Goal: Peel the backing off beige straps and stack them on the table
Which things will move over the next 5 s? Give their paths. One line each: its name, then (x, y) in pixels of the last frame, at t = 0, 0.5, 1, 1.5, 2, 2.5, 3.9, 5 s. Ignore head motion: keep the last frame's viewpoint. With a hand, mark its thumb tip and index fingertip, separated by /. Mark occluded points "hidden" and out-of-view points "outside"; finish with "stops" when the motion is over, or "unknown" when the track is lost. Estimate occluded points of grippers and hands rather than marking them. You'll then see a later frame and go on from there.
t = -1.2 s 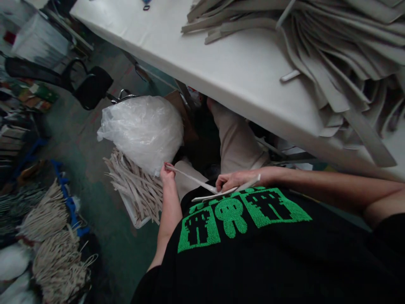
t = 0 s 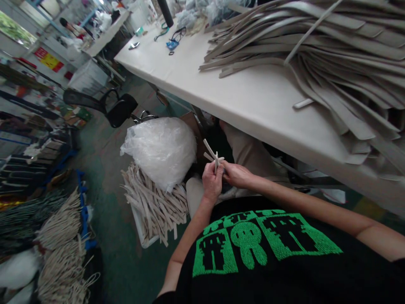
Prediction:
beige strap in clear sleeve: (216, 164) (209, 186) (205, 176) (107, 250) (134, 201) hidden hidden hidden
beige strap: (210, 157) (196, 156) (210, 134) (223, 158) (232, 170) (234, 167) (182, 188) (212, 190)
beige strap: (211, 149) (200, 144) (211, 128) (221, 154) hidden hidden (178, 183) (209, 178)
clear plastic sleeve: hidden hidden hidden hidden hidden hidden (184, 202) (180, 185)
left hand: (221, 166)/(221, 161) (217, 175)/(219, 185) (207, 198)/(205, 203) (94, 252)/(84, 239) (144, 190)/(143, 191) (166, 190)/(173, 191) (194, 198)/(197, 199) (192, 180)/(194, 187)
right hand: (220, 175)/(219, 170) (206, 166)/(203, 163) (213, 146)/(217, 148) (228, 165)/(228, 165) (239, 172)/(239, 173) (240, 171)/(239, 170) (190, 199)/(192, 196) (214, 193)/(222, 198)

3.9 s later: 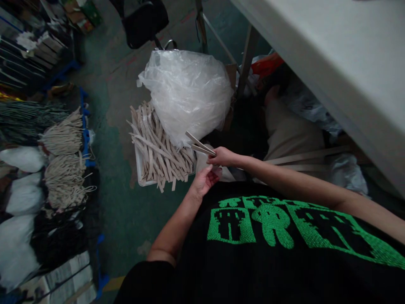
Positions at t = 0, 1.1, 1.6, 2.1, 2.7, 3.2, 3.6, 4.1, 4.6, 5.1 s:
beige strap: (202, 150) (242, 166) (238, 161) (234, 161) (234, 160) (244, 170) (281, 167) (292, 162) (276, 154) (268, 153)
beige strap: (200, 144) (245, 152) (237, 152) (230, 154) (232, 147) (254, 157) (306, 151) (300, 146) (274, 137) (276, 142)
clear plastic sleeve: (200, 165) (205, 147) (206, 148) (205, 147) (208, 148) (207, 154) (241, 136) (263, 139) (261, 145) (252, 141)
left hand: (212, 165)/(215, 167) (219, 147)/(219, 154) (218, 146)/(219, 152) (220, 147)/(218, 151) (226, 151)/(224, 155) (233, 161)/(230, 160) (280, 157)/(275, 154) (291, 152)/(278, 153) (276, 151)/(264, 155) (262, 144)/(255, 146)
right hand: (207, 164)/(211, 162) (245, 170)/(249, 178) (244, 168)/(249, 177) (243, 167)/(246, 171) (237, 165)/(244, 174) (258, 179)/(263, 187) (303, 182)/(297, 191) (303, 168)/(302, 182) (283, 159)/(285, 172) (279, 160)/(283, 173)

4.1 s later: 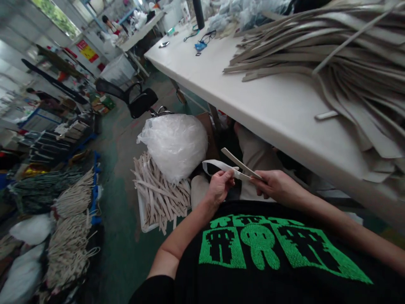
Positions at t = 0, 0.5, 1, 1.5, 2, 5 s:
beige strap: (240, 176) (234, 172) (231, 173) (226, 167) (231, 177) (152, 196)
beige strap: (240, 164) (228, 160) (233, 164) (225, 157) (243, 157) hidden
clear plastic sleeve: (218, 164) (222, 168) (218, 166) (222, 165) (227, 175) hidden
left hand: (234, 169)/(233, 171) (231, 170)/(228, 175) (224, 167)/(222, 170) (230, 168)/(227, 170) (205, 166)/(213, 164) (163, 183)/(158, 182)
right hand: (245, 178)/(255, 190) (239, 175)/(245, 184) (239, 176)/(246, 186) (231, 169)/(231, 169) (244, 176)/(246, 185) unknown

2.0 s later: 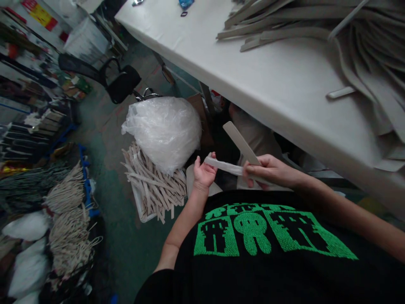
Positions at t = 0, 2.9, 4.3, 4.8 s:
beige strap: (229, 168) (148, 188) hidden hidden
left hand: (200, 157)/(209, 153) (157, 175)/(152, 173) unknown

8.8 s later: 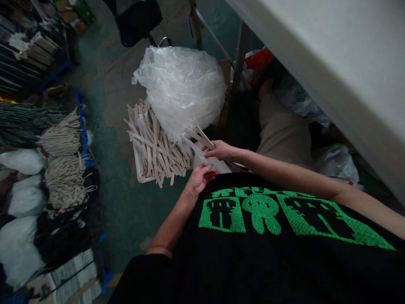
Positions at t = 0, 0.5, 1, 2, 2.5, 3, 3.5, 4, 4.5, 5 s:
beige strap: (206, 138) (230, 136) (245, 155) (234, 155) (237, 156) (236, 156) (233, 158) (223, 148) (250, 150) (289, 154)
pair of beige straps: (200, 140) (220, 140) (235, 159) (228, 160) (229, 157) (229, 158) (228, 158) (218, 153) (314, 158) (269, 156)
clear plastic sleeve: (198, 153) (196, 149) (197, 147) (197, 149) (198, 149) (197, 147) (201, 147) (201, 144) (279, 120) (238, 133)
left hand: (212, 165)/(210, 167) (210, 152)/(208, 158) (210, 146)/(211, 151) (212, 150)/(209, 153) (211, 149)/(210, 151) (210, 149)/(208, 151) (212, 149)/(209, 152) (221, 153)/(220, 157) (311, 158)/(299, 151) (259, 144)/(249, 147)
right hand: (205, 157)/(203, 152) (229, 147)/(230, 153) (247, 166)/(249, 174) (238, 165)/(243, 172) (244, 165)/(249, 172) (245, 164)/(249, 171) (242, 164)/(246, 170) (225, 158)/(229, 166) unknown

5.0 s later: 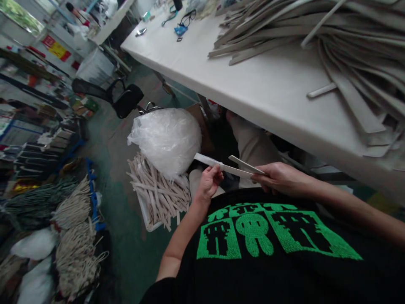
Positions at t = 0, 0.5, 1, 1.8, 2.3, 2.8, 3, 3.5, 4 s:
beige strap: (247, 165) (224, 166) (222, 158) (221, 158) (213, 162) (249, 169) (236, 158) (221, 150) (233, 129)
pair of beige straps: (235, 171) (225, 171) (222, 166) (223, 166) (231, 181) (230, 177) (220, 167) (206, 154) (219, 161)
clear plastic sleeve: (207, 160) (210, 164) (216, 163) (219, 164) (230, 179) (226, 179) (216, 173) (209, 157) (214, 174)
left hand: (224, 164)/(221, 168) (222, 167)/(218, 173) (220, 164)/(217, 168) (225, 165)/(222, 169) (222, 167)/(227, 175) (195, 157)/(198, 156) (197, 154)/(197, 153) (209, 152)/(214, 154) (221, 174)/(221, 178)
right hand: (244, 174)/(256, 185) (233, 172)/(242, 180) (229, 167)/(237, 175) (227, 166)/(234, 174) (219, 169)/(216, 169) (249, 185)/(260, 198) (233, 171)/(242, 184) (220, 157)/(222, 164) (219, 146)/(229, 153)

